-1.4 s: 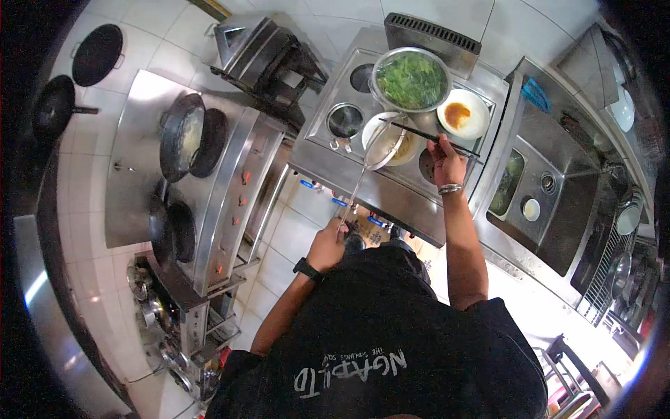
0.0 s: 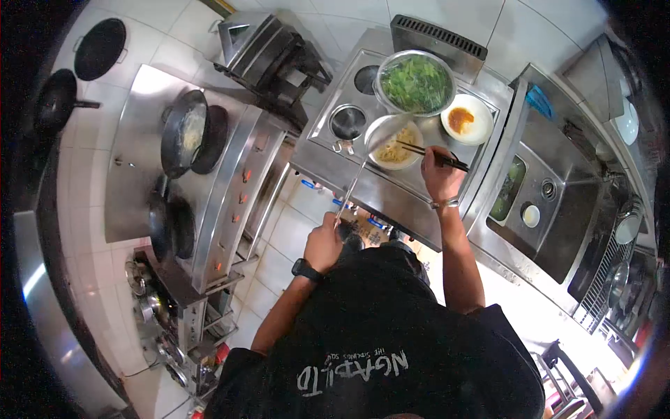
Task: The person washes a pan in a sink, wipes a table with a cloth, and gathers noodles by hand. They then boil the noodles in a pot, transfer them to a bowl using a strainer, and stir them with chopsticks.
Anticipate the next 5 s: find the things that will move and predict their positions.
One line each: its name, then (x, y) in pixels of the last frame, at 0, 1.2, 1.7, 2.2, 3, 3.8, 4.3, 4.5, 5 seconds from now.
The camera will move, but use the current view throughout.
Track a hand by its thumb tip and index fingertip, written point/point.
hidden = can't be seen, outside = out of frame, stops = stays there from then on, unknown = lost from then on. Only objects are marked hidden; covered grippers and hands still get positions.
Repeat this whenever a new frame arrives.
metal mesh strainer: (385, 134) (215, 198) (210, 224) (205, 196) (195, 194) stops
pair of black chopsticks: (431, 155) (434, 132) (414, 142) (434, 152) (444, 151) (425, 158) (411, 193) (350, 217) (255, 294)
white bowl of noodles: (394, 141) (394, 141) (394, 141) (394, 141) (394, 141) (396, 140) (373, 209) (326, 239) (253, 340)
left hand: (336, 224)/(335, 218) (259, 262)/(259, 260) (228, 239)/(230, 236) (214, 211)/(219, 208) (220, 218)/(217, 222) (390, 155)/(380, 152) (350, 225)/(352, 208) (319, 264)/(309, 243) (270, 349)/(258, 344)
right hand: (428, 148)/(429, 147) (428, 125)/(429, 128) (412, 136)/(416, 142) (435, 152)/(448, 156) (448, 140)/(448, 150) (423, 152)/(425, 154) (409, 191)/(409, 188) (343, 215)/(348, 214) (247, 291)/(250, 290)

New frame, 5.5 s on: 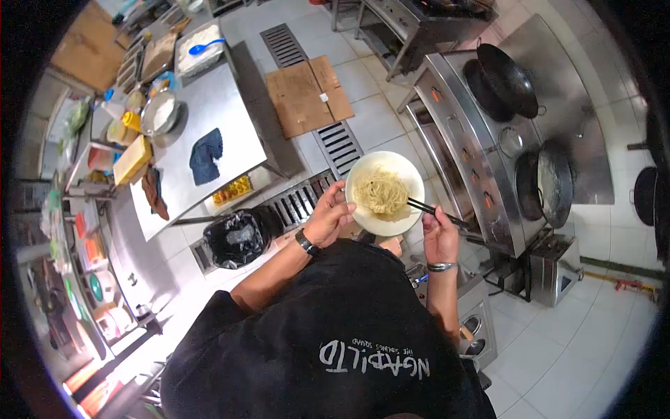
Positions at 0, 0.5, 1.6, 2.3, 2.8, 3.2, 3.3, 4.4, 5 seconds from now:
pair of black chopsticks: (437, 213) (459, 175) (465, 218) (450, 205) (468, 207) (470, 213) (485, 217) (449, 206) (502, 169)
white bowl of noodles: (384, 193) (383, 186) (400, 199) (395, 200) (395, 202) (398, 205) (399, 204) (390, 193) (386, 192)
left hand: (354, 204)/(354, 182) (354, 200)/(352, 178) (373, 214)/(369, 188) (367, 216)/(363, 189) (367, 221)/(359, 187) (371, 223)/(367, 194) (372, 221)/(366, 191) (362, 211)/(357, 185) (360, 208)/(357, 183)
right hand: (441, 208)/(436, 205) (489, 180)/(479, 175) (474, 210)/(470, 209) (472, 204)/(465, 199) (473, 202)/(470, 199) (475, 207)/(470, 204) (494, 209)/(491, 207) (459, 201)/(453, 198) (540, 186)/(529, 176)

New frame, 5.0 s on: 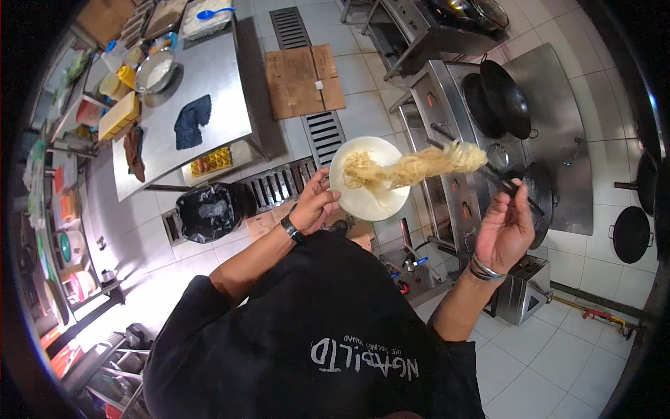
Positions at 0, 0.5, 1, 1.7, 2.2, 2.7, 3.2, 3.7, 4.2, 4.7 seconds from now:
pair of black chopsticks: (492, 170) (462, 189) (436, 194) (448, 192) (447, 198) (416, 195) (444, 180) (444, 195) (419, 179) (436, 186)
white bowl of noodles: (370, 178) (369, 179) (372, 182) (359, 171) (362, 178) (361, 179) (360, 175) (346, 171) (347, 186) (345, 168)
left hand: (340, 190)/(340, 166) (339, 196)/(334, 163) (342, 196)/(339, 168) (330, 193)/(324, 163) (332, 194)/(329, 167) (331, 197)/(326, 169) (328, 190)/(330, 167) (314, 190)/(313, 164) (311, 192)/(317, 173) (317, 193)/(307, 160)
right hand: (527, 192)/(518, 180) (469, 181)/(465, 179) (436, 186)/(431, 181) (454, 187)/(450, 183) (455, 191)/(450, 188) (423, 188)/(420, 185) (466, 179)/(456, 174) (453, 189)/(448, 185) (425, 169)/(417, 169) (440, 179)/(436, 176)

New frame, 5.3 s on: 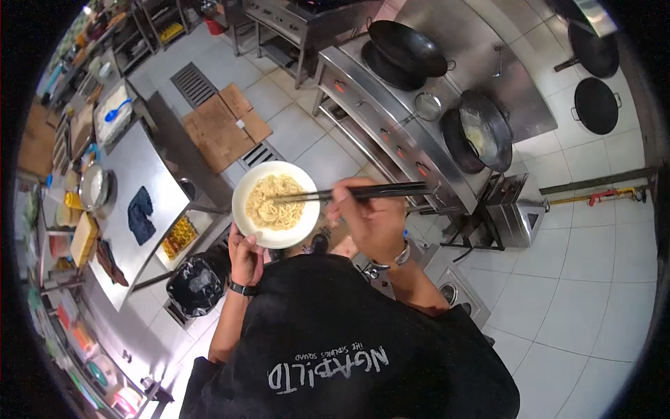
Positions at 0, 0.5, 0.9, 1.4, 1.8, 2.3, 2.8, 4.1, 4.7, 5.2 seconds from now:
metal mesh strainer: (426, 106) (426, 106) (426, 106) (426, 106) (426, 106) (426, 106) (426, 106) (426, 106) (437, 96) (506, 154)
pair of black chopsticks: (351, 193) (330, 186) (368, 181) (370, 177) (372, 171) (339, 175) (371, 197) (394, 170) (444, 169) (482, 201)
white bowl of noodles: (275, 204) (271, 200) (281, 208) (295, 207) (294, 211) (271, 201) (197, 177) (145, 169) stops
left hand: (253, 233)/(248, 209) (264, 232)/(242, 209) (266, 241)/(253, 218) (278, 241)/(265, 219) (283, 245)/(264, 226) (259, 230)/(253, 210) (192, 202)/(195, 193) (219, 218)/(227, 225) (264, 241)/(260, 240) (288, 194)/(284, 191)
right hand: (337, 188)/(334, 185) (331, 178)/(326, 179) (360, 174)/(360, 175) (363, 175)/(360, 175) (370, 164)/(366, 165) (336, 169)/(332, 168) (364, 188)/(364, 181) (400, 143)/(395, 149) (436, 146)/(426, 150) (498, 179)/(491, 180)

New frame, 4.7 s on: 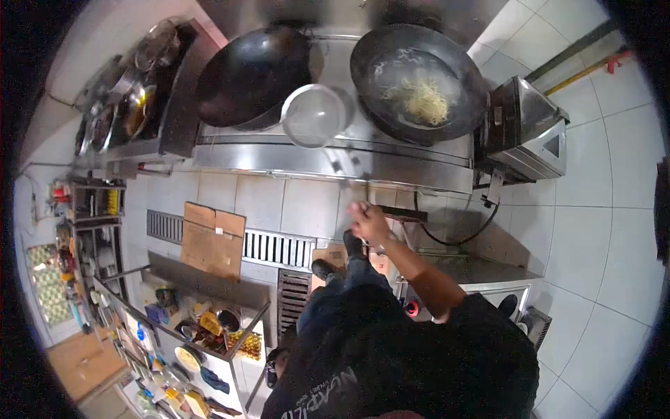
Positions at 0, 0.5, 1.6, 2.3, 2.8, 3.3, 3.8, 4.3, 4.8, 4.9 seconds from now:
metal mesh strainer: (313, 116) (469, 97) (455, 102) (347, 136) (336, 135) (324, 134) hidden hidden hidden hidden
pair of black chopsticks: (385, 218) (464, 207) (455, 210) (368, 176) (361, 165) (318, 173) (207, 342) (165, 358) (174, 350) (177, 353)
left hand: (289, 351)/(288, 349) (275, 319)/(272, 313) (282, 333)/(280, 329) (300, 344)/(293, 339) (321, 357)/(321, 352) (319, 377)/(316, 374) outside outside/(340, 415) (362, 383)/(370, 381) (371, 376)/(378, 375)
right hand: (354, 200)/(348, 210) (474, 159)/(466, 162) (464, 162)/(455, 160) (368, 177)/(365, 160) (361, 175)/(365, 155) (323, 187)/(333, 183) (203, 343)/(203, 339) (165, 362)/(167, 359) (177, 356)/(181, 351) (174, 357)/(179, 351)

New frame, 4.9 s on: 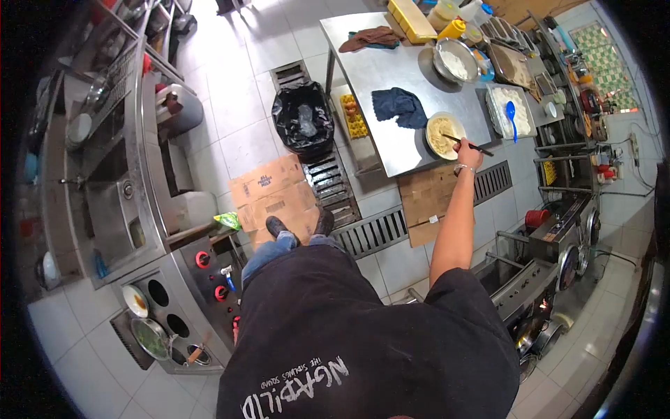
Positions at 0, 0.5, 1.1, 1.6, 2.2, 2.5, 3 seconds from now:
left hand: (242, 327)/(232, 313) (235, 335)/(225, 323) (239, 337)/(224, 326) unknown
right hand: (471, 138)/(464, 146) (469, 132)/(468, 143) (469, 145)/(465, 155) (466, 140)/(466, 151) (477, 134)/(476, 141) (474, 128)/(476, 133) (468, 135)/(469, 144)

